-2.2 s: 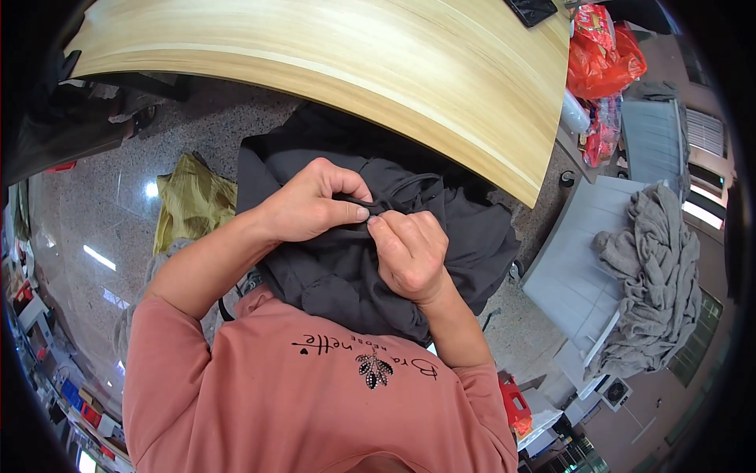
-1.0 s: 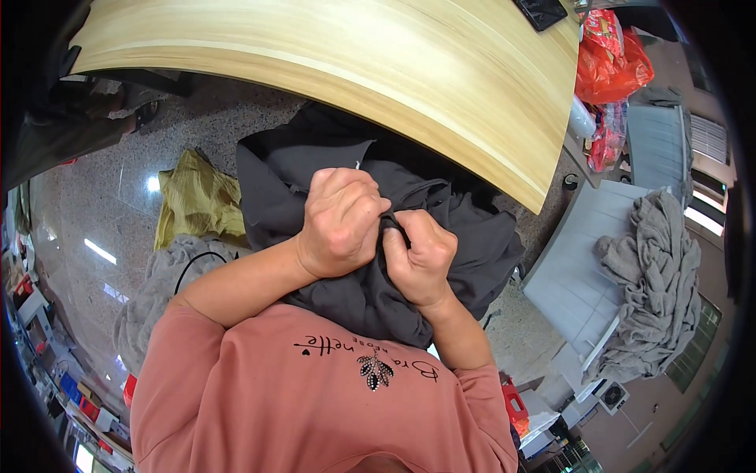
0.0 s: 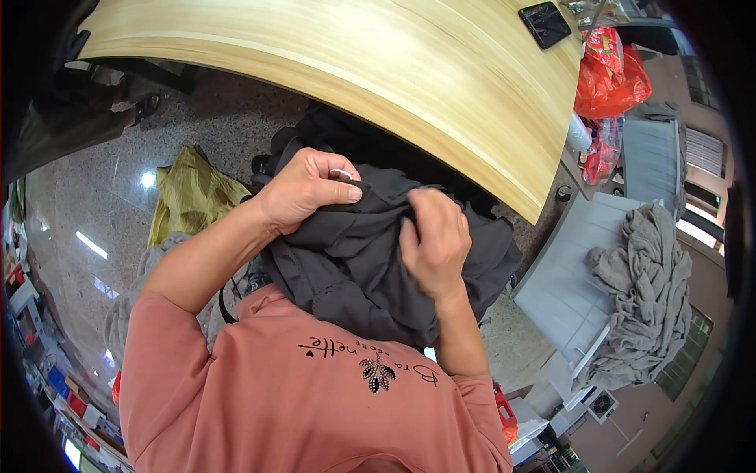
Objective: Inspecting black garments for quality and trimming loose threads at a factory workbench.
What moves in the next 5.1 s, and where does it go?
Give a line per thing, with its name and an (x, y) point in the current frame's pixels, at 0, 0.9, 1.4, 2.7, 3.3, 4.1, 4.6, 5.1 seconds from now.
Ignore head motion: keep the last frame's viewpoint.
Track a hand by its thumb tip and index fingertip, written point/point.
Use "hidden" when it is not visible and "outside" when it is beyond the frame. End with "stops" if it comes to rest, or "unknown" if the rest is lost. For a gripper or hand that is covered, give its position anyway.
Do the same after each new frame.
black buttoned garment: (360, 254) (339, 260) (340, 261) (357, 271) (356, 273) (369, 284) (550, 287) (476, 358)
left hand: (360, 197)/(361, 195) (358, 217)/(365, 210) (358, 216)/(365, 210) (361, 220)/(362, 214) (356, 221)/(357, 214) (375, 228)/(376, 218) (520, 425)/(542, 417) (471, 433)/(478, 426)
right hand: (407, 217)/(413, 204) (366, 239)/(366, 227) (368, 236)/(368, 225) (375, 231)/(376, 215) (373, 231)/(375, 222) (393, 221)/(399, 211) (453, 307)/(482, 291) (443, 342)/(447, 336)

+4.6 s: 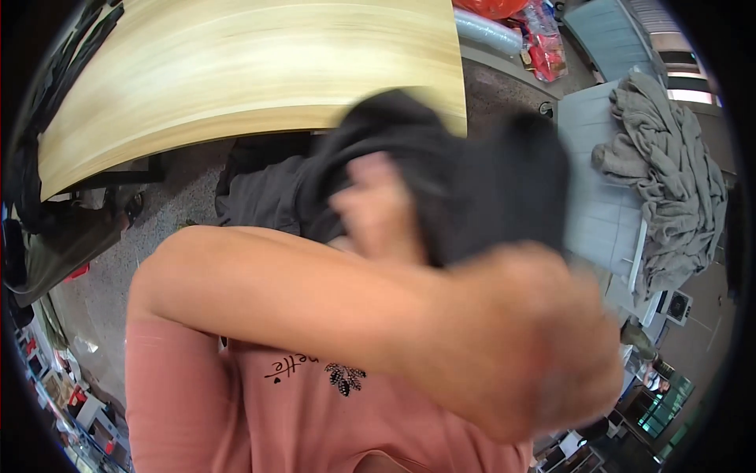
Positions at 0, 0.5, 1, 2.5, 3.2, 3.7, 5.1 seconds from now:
black buttoned garment: (472, 189) (497, 311) hidden hidden hidden hidden hidden
black buttoned garment: hidden (390, 226) (376, 230) (418, 215) (405, 198) (352, 181) (333, 184)
left hand: (519, 383)/(548, 366) (502, 400)/(507, 390) (322, 195)/(315, 177) (297, 233)/(297, 220) (312, 227)/(313, 223) (322, 227)/(321, 226) (324, 222)/(327, 219)
right hand: (374, 261)/(383, 229) (467, 308)/(470, 300) (451, 239)/(451, 230) (364, 256)/(354, 240) (317, 239)/(326, 223) (343, 234)/(335, 216) (340, 233)/(330, 226)

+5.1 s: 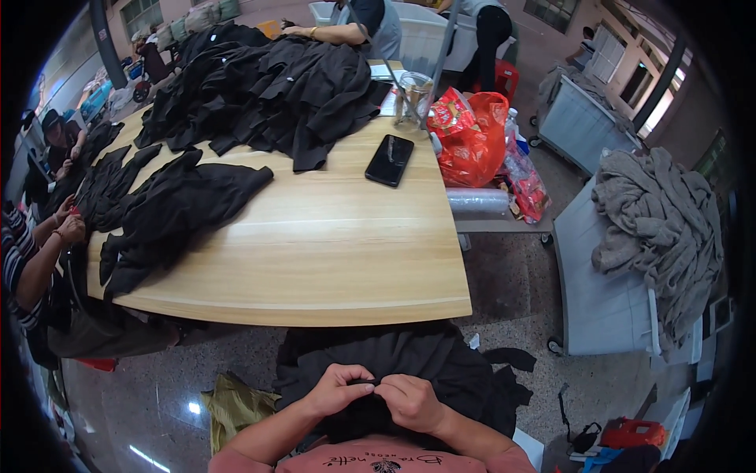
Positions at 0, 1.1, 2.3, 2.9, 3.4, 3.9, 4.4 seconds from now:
black buttoned garment: (378, 361) (385, 405) (376, 397) (370, 396) (370, 403) (370, 418) (366, 416)
left hand: (373, 388)/(375, 385) (386, 382)/(386, 376) (380, 369)/(377, 365) (340, 390)/(339, 384) (347, 394)/(349, 387) (389, 396)/(384, 391) (378, 392)/(379, 390)
right hand: (387, 395)/(379, 390) (398, 383)/(396, 378) (407, 374)/(399, 355) (443, 380)/(432, 369) (434, 390)/(423, 388) (381, 415)/(369, 416) (380, 400)/(370, 400)

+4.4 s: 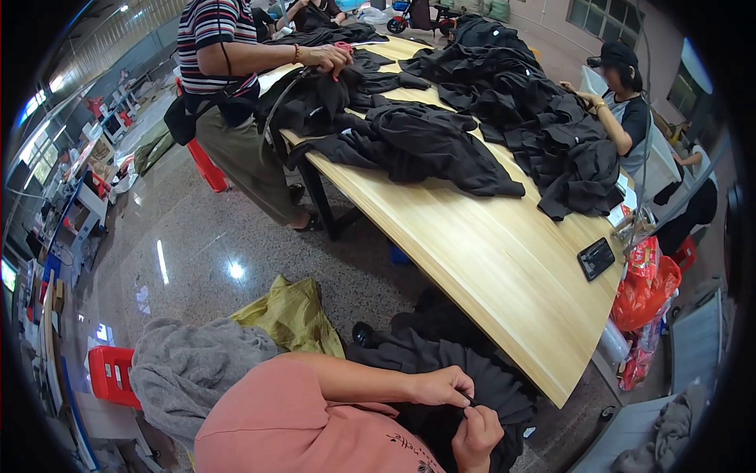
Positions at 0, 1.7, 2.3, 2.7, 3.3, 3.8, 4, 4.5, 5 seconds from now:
black buttoned garment: (443, 416) (459, 400) (469, 399) (462, 397) (506, 390) (507, 386) (507, 384) (500, 381) (501, 379)
left hand: (466, 407)/(466, 406) (423, 388)/(430, 380) (429, 383)/(431, 380) (435, 363)/(437, 366) (494, 401)/(492, 401) (488, 393)/(487, 395) (485, 391)/(485, 393) (483, 385)/(487, 384) (482, 382)/(491, 380)
right hand: (471, 413)/(469, 407) (486, 433)/(489, 423) (527, 431)/(527, 426) (519, 421)/(522, 416) (497, 416)/(502, 409) (498, 409)/(501, 405) (495, 404)/(498, 399) (482, 396)/(489, 395) (488, 388)/(491, 386)

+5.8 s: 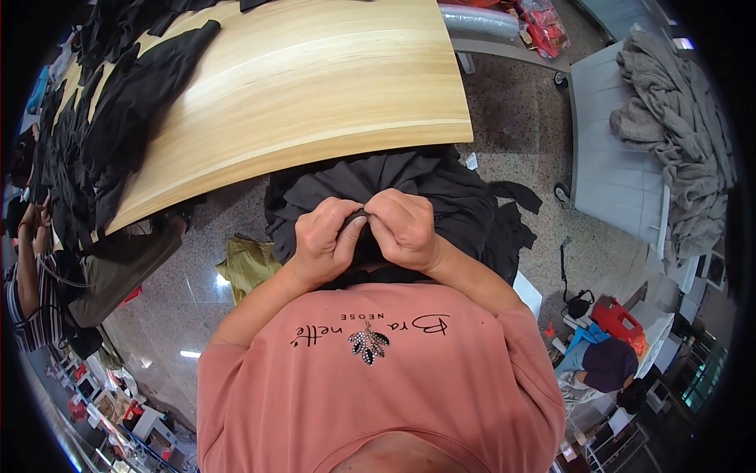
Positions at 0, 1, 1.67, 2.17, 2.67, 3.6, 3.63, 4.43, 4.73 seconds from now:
black buttoned garment: (366, 189) (536, 311) hidden hidden hidden hidden hidden hidden hidden
black buttoned garment: hidden (484, 261) (367, 224) (390, 229) (379, 217) stops
left hand: (360, 216)/(360, 209) (512, 409)/(551, 392) (290, 246)/(278, 232) (304, 237)/(302, 230) (357, 213)/(369, 211) (384, 237)/(379, 223) (381, 236)/(377, 224) (368, 226)/(370, 220) (375, 237)/(377, 230)
right hand: (373, 213)/(371, 210) (541, 222)/(566, 206) (454, 225)/(450, 215) (488, 228)/(489, 226) (415, 206)/(427, 197) (399, 207)/(394, 196) (403, 211)/(398, 198) (424, 237)/(409, 216) (412, 235)/(401, 223)

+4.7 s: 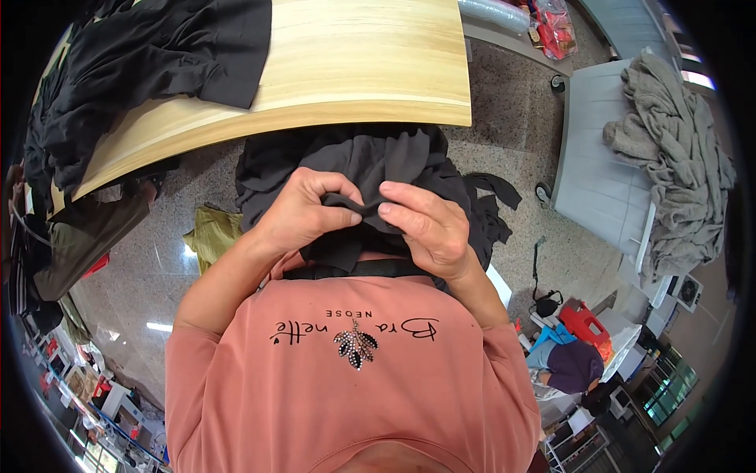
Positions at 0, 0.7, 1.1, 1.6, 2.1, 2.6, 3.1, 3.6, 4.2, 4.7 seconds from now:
black buttoned garment: (366, 189) (370, 182) (364, 184) (359, 186) (358, 183) (351, 180) (349, 194) (349, 196) (349, 190) (340, 185)
left hand: (353, 217)/(356, 210) (357, 213)/(363, 211) (354, 213)/(361, 208) (348, 212)/(348, 208) (340, 206)/(347, 202) (342, 199)/(344, 192) (298, 203)/(298, 198) (312, 213)/(311, 208) (330, 213)/(329, 207) (348, 197)/(349, 191)
right hand: (395, 218)/(385, 204) (372, 232)/(370, 225) (376, 217)/(369, 212) (364, 219)/(364, 208) (361, 213)/(367, 202) (359, 194)/(360, 182) (418, 202)/(405, 184) (435, 192)/(433, 186) (354, 244)/(345, 237) (359, 205)/(348, 201)

